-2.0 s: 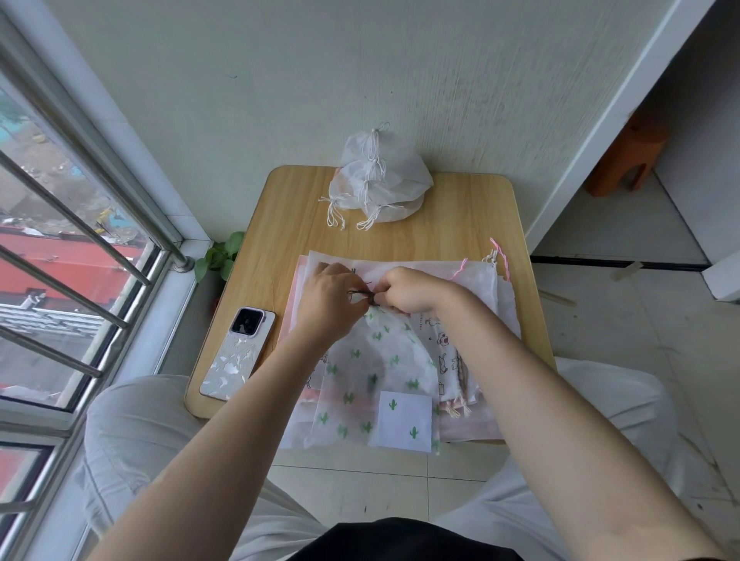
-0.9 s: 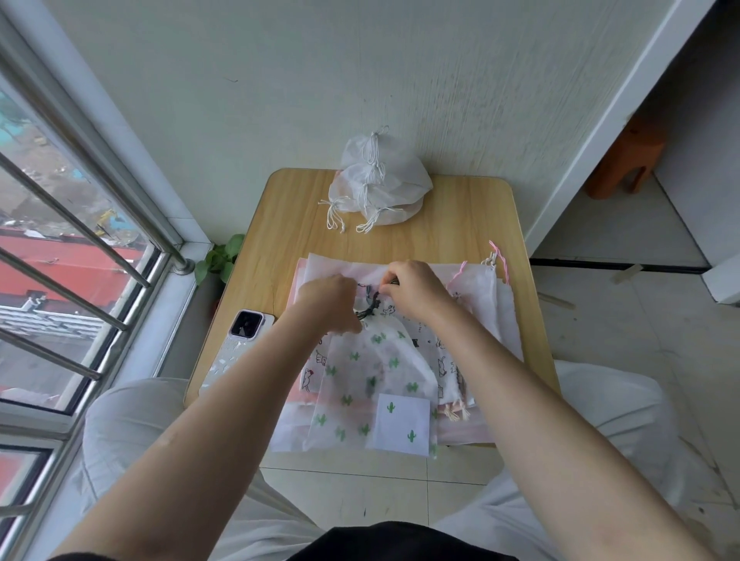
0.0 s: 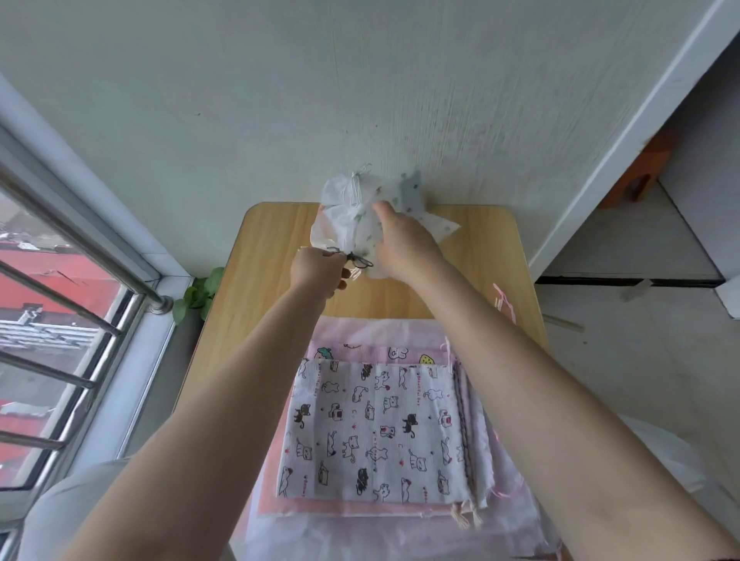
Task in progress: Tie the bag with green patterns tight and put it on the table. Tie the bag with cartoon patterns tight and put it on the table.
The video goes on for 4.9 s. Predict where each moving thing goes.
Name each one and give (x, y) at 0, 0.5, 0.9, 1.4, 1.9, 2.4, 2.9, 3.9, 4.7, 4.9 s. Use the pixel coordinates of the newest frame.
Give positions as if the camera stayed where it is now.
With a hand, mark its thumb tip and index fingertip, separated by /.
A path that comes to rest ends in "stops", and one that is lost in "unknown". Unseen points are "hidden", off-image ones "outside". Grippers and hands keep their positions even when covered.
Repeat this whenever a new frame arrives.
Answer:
translucent drawstring bag with green cactus pattern: (391, 220) (445, 264) stops
white drawstring bag with cartoon cat pattern: (372, 430) (381, 434) (373, 440) (340, 423) (335, 437) (339, 426) (336, 423) (341, 413) (343, 441) (343, 443)
left hand: (339, 258)/(347, 268) (375, 372)/(380, 361) (381, 384)/(372, 378) (335, 368)/(349, 347) (305, 331)/(311, 332) (275, 350)/(281, 353) (254, 352)/(273, 354) (245, 361)/(258, 364) (287, 345)/(298, 350) (291, 340)/(301, 345)
right hand: (392, 237)/(377, 213) (436, 358)/(424, 366) (405, 352)/(394, 350) (355, 347)/(354, 319) (333, 361)/(346, 368) (388, 335)/(419, 373) (403, 352)/(406, 353) (459, 334)/(448, 334) (428, 331)/(424, 334) (412, 335)/(410, 342)

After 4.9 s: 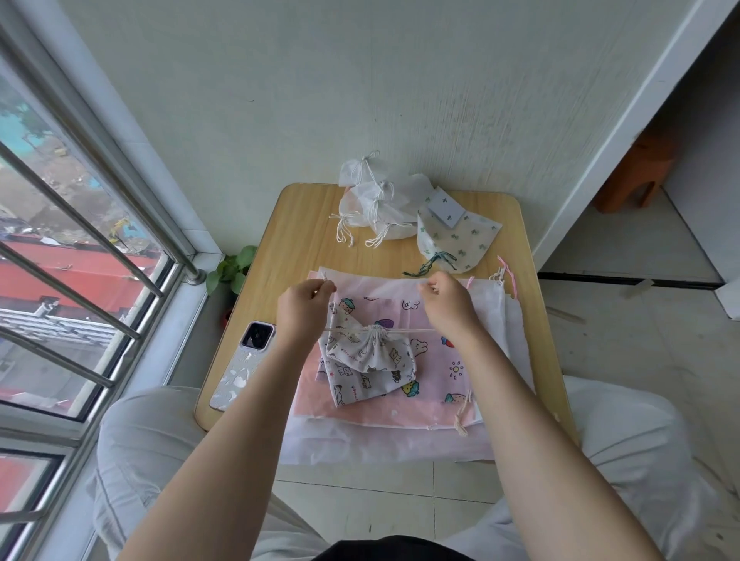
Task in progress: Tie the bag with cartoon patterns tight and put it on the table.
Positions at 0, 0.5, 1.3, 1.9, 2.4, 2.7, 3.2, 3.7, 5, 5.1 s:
left hand: (326, 280)/(332, 287) (327, 304)/(325, 317) (374, 307)/(376, 315) (374, 304)/(372, 319) (376, 326)/(380, 322) (373, 323)/(377, 311) (366, 317)/(374, 312) (376, 308)/(377, 315) (376, 304)/(363, 311) (372, 299)/(349, 311)
right hand: (425, 282)/(423, 289) (417, 319)/(421, 340) (382, 301)/(389, 318) (386, 304)/(401, 325) (373, 336)/(386, 347) (385, 319)/(375, 318) (370, 324)/(371, 322) (397, 308)/(400, 321) (385, 324)/(386, 312) (388, 328)/(388, 316)

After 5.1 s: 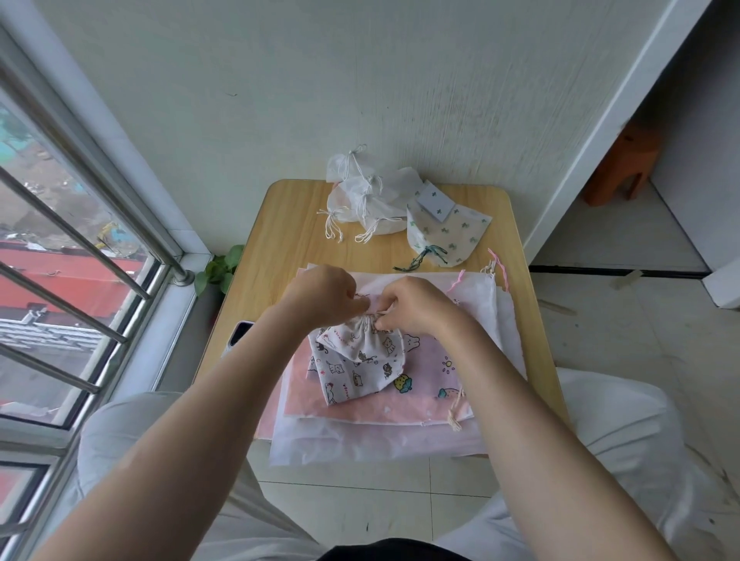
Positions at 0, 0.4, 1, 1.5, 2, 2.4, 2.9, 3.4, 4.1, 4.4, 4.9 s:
left hand: (362, 295)/(339, 308) (371, 299)/(375, 302) (366, 301)/(365, 317) (364, 307)/(368, 320) (364, 313)/(370, 319) (373, 317)/(367, 313) (378, 319)/(361, 320) (374, 316)/(371, 312) (375, 313)/(372, 310) (370, 307)/(361, 309) (377, 318)/(364, 307)
right hand: (379, 324)/(379, 311) (372, 326)/(387, 328) (369, 283)/(364, 273) (371, 313)/(364, 304) (386, 315)/(386, 320) (373, 325)/(384, 310) (380, 323)/(381, 317) (383, 311)/(375, 313) (378, 314)/(378, 317) (379, 320)/(376, 314) (379, 281)/(379, 276)

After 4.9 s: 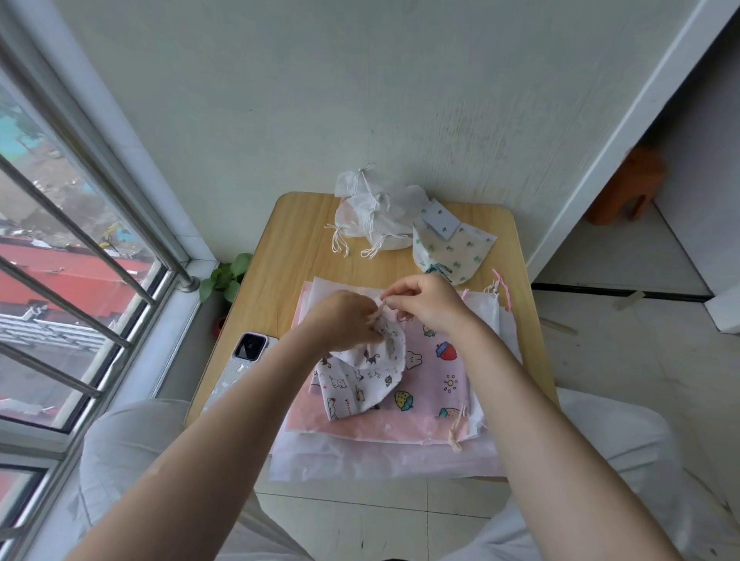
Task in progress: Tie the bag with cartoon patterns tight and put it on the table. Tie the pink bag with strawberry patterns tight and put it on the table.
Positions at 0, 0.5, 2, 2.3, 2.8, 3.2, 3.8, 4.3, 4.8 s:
white drawstring bag with cartoon cat pattern: (361, 368) (368, 305) (395, 225) stops
pink drawstring bag with strawberry pattern: (419, 370) (419, 370) (442, 343) (416, 342) (373, 361) (376, 364) (363, 357) (361, 359) (360, 384)
left hand: (381, 336)/(368, 325) (395, 236)/(391, 245) (405, 295)/(402, 303) (376, 299)/(372, 312) (337, 295)/(342, 304) (362, 315)/(356, 323) (313, 313)/(321, 316) (287, 311)/(294, 316) (327, 289)/(325, 312)
right hand: (384, 300)/(384, 294) (396, 281)/(414, 286) (419, 295)/(430, 277) (408, 304)/(425, 306) (379, 312)/(381, 319) (388, 313)/(392, 325) (384, 313)/(409, 323) (441, 298)/(448, 312) (418, 289)/(432, 306)

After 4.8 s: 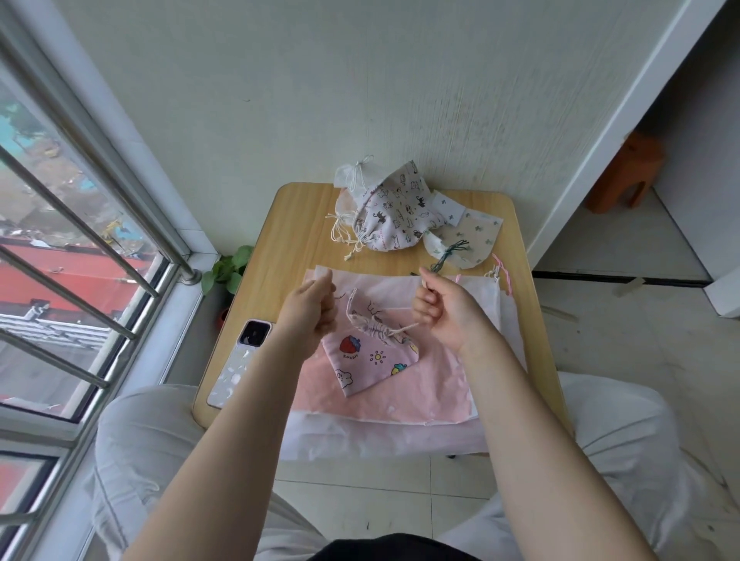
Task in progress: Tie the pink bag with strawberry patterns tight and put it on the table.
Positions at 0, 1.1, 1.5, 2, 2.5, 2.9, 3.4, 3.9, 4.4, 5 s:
pink drawstring bag with strawberry pattern: (367, 349) (376, 364) (382, 375) (361, 371) (369, 379) (365, 378) (367, 381) (371, 377) (369, 375) (375, 379)
left hand: (329, 273)/(328, 295) (385, 325)/(384, 327) (378, 310)/(372, 325) (365, 301)/(370, 317) (392, 287)/(395, 293) (394, 301)/(395, 312) (390, 298)/(390, 314) (383, 290)/(383, 294) (380, 311)/(383, 295) (381, 302)/(378, 296)
right hand: (419, 271)/(434, 288) (376, 268)/(367, 284) (380, 335)/(386, 319) (384, 320)/(376, 315) (387, 325)/(398, 329) (398, 282)/(388, 284) (399, 296)/(387, 295) (385, 301)/(390, 312) (394, 296)/(385, 291) (386, 309)/(381, 304)

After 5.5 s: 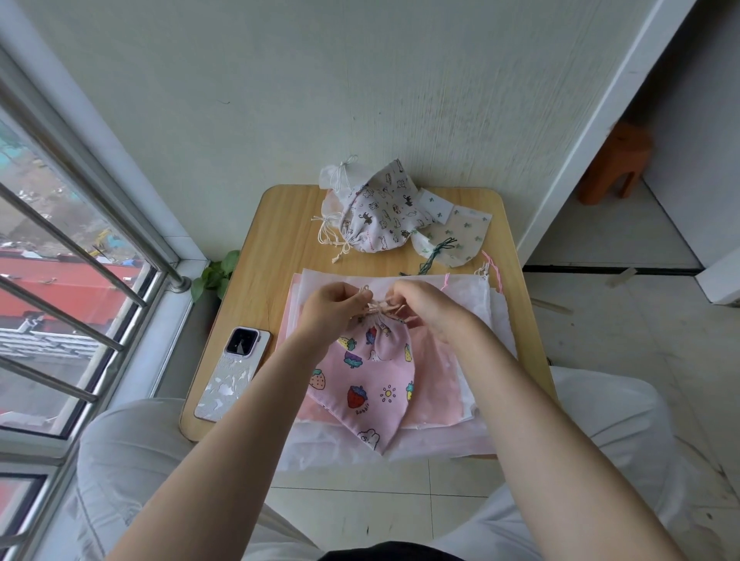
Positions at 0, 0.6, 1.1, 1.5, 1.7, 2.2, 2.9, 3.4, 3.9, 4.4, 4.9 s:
left hand: (372, 289)/(363, 304) (364, 289)/(360, 301) (368, 292)/(365, 305) (351, 289)/(349, 304) (354, 290)/(352, 303) (362, 303)/(363, 299) (371, 292)/(380, 299) (373, 298)/(385, 308) (366, 294)/(369, 312) (359, 301)/(370, 306) (378, 292)/(367, 293)
right hand: (388, 296)/(388, 305) (379, 303)/(382, 304) (403, 277)/(415, 284) (402, 279)/(407, 282) (370, 306)/(376, 294) (373, 304)/(376, 294) (372, 312)/(375, 300) (379, 292)/(373, 286) (376, 299)/(366, 290) (385, 307)/(383, 306) (381, 303)/(386, 293)

